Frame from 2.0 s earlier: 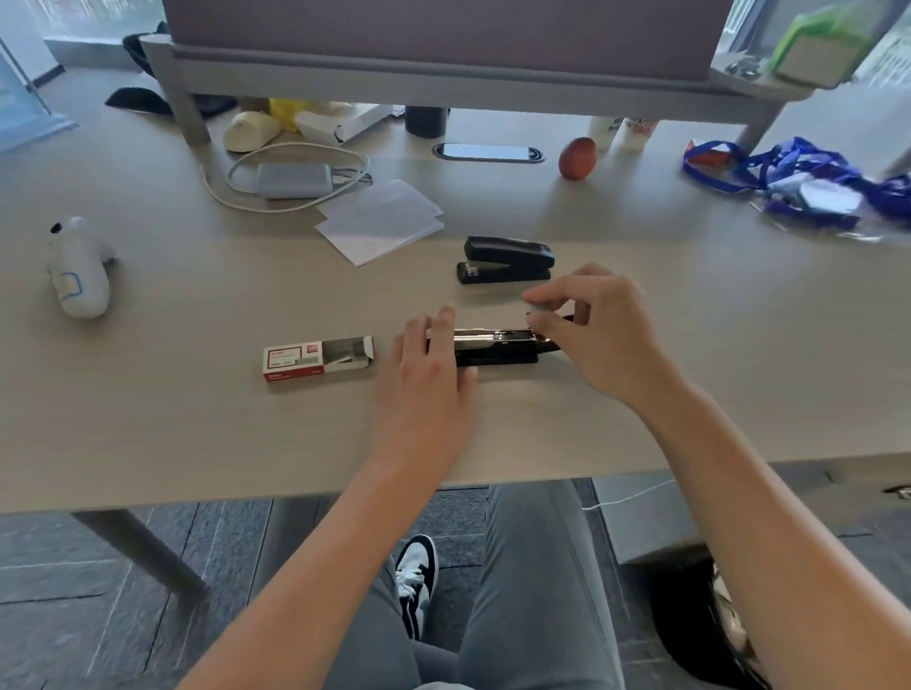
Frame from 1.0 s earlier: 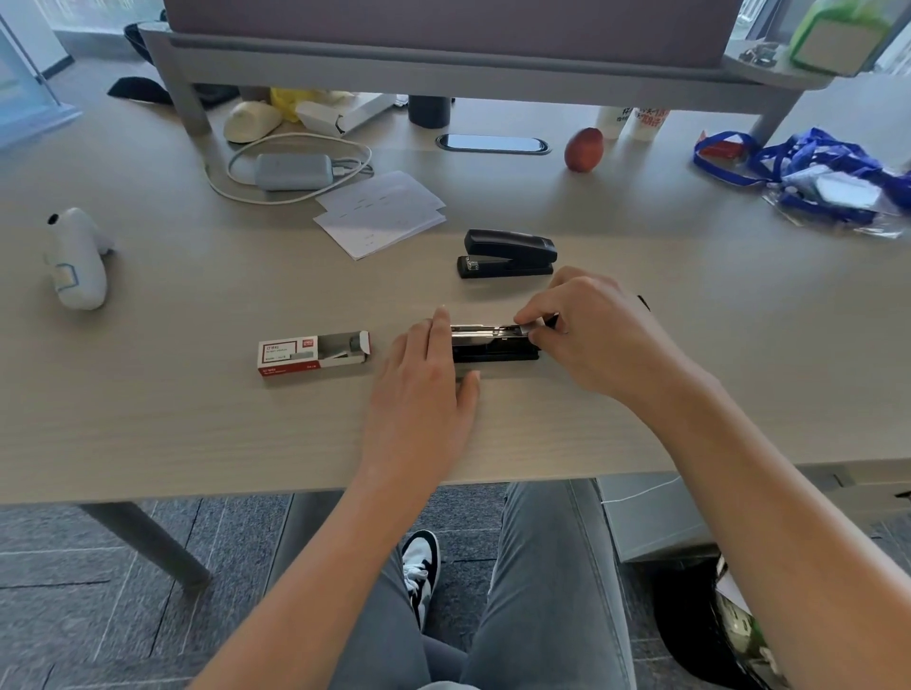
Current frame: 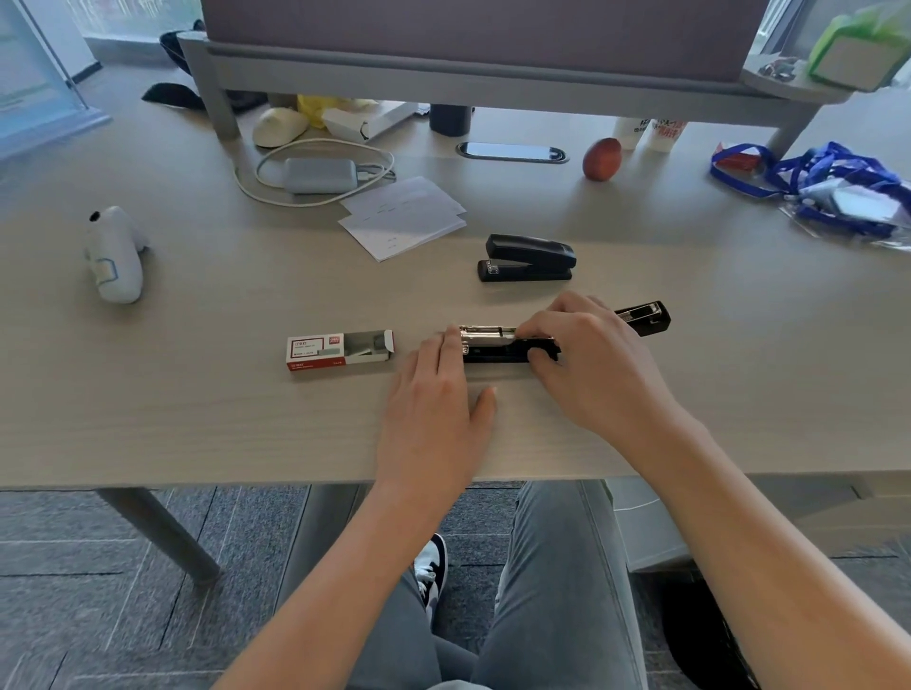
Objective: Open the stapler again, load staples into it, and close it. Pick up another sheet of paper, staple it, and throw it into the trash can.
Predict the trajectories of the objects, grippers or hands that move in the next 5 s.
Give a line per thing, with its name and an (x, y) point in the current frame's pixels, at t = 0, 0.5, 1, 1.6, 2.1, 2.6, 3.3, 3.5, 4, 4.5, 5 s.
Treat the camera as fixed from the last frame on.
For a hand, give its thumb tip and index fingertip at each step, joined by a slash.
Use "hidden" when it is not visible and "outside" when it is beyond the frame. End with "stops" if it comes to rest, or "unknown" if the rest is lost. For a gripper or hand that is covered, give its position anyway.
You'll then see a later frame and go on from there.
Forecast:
black stapler: (510, 346) (493, 348) (514, 346) (525, 343) (509, 332) (506, 324) (465, 277) (464, 278) (480, 279) (529, 276) (608, 330)
white paper sheet with writing: (404, 215) (404, 215) (404, 215) (404, 215) (404, 215) (404, 215) (404, 215) (419, 205) (420, 182) (411, 208) (483, 276)
left hand: (488, 383)/(449, 324) (482, 387)/(449, 327) (482, 386)/(458, 313) (488, 385)/(465, 316) (491, 388)/(462, 296) (499, 372)/(463, 287) (413, 250)/(398, 219) (410, 239)/(410, 203) (400, 212)/(392, 173) (404, 253)/(385, 240) (440, 253)/(452, 248)
right hand: (536, 346)/(518, 327) (517, 342)/(472, 326) (562, 344)/(549, 346) (602, 310)/(603, 296) (525, 342)/(516, 301) (525, 338)/(512, 297) (485, 293)/(476, 252) (486, 292)/(477, 251) (494, 300)/(493, 267) (518, 296)/(538, 281) (624, 296)/(593, 322)

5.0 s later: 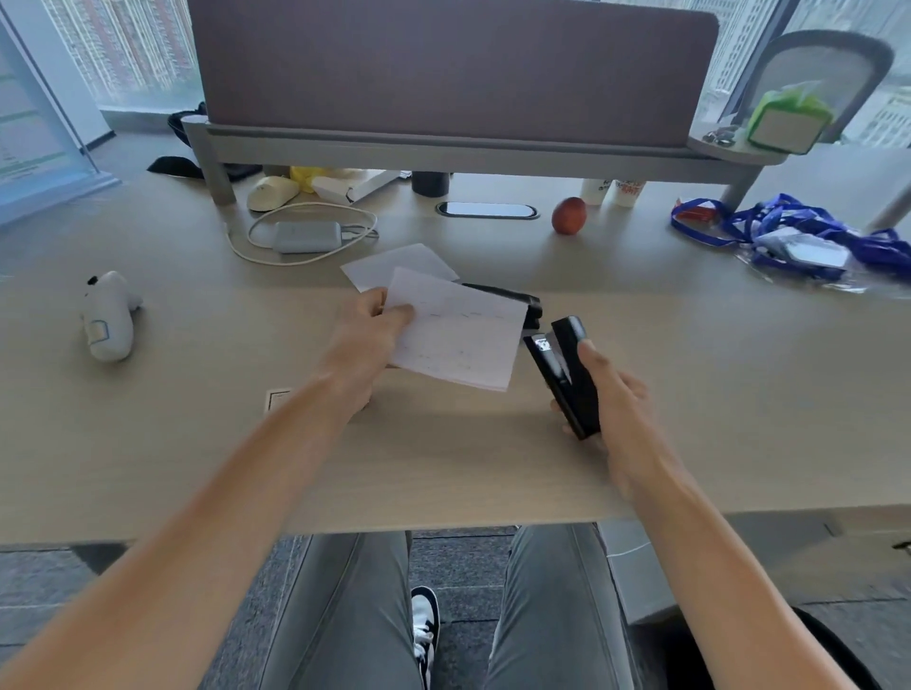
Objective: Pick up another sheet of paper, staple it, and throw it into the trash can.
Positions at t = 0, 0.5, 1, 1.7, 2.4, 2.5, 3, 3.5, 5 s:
black stapler: (567, 377) (569, 401) (559, 408) (557, 407) (546, 413) (541, 411) (509, 378) stops
white paper sheet with writing: (453, 329) (462, 318) (478, 340) (486, 327) (477, 332) (471, 331) (403, 305) (474, 313) outside
left hand: (411, 309)/(422, 304) (420, 291)/(433, 284) (442, 306)/(451, 306) (451, 311)/(452, 312) (468, 356)/(478, 351) (460, 353)/(471, 346) (391, 323)/(400, 309) (432, 324)/(425, 283) (910, 685)/outside
right hand: (578, 345)/(554, 369) (570, 376)/(553, 387) (545, 367)/(527, 384) (541, 359)/(526, 392) (525, 363)/(519, 398) (521, 359)/(511, 401) (513, 393)/(514, 385) (522, 350)/(521, 316) outside

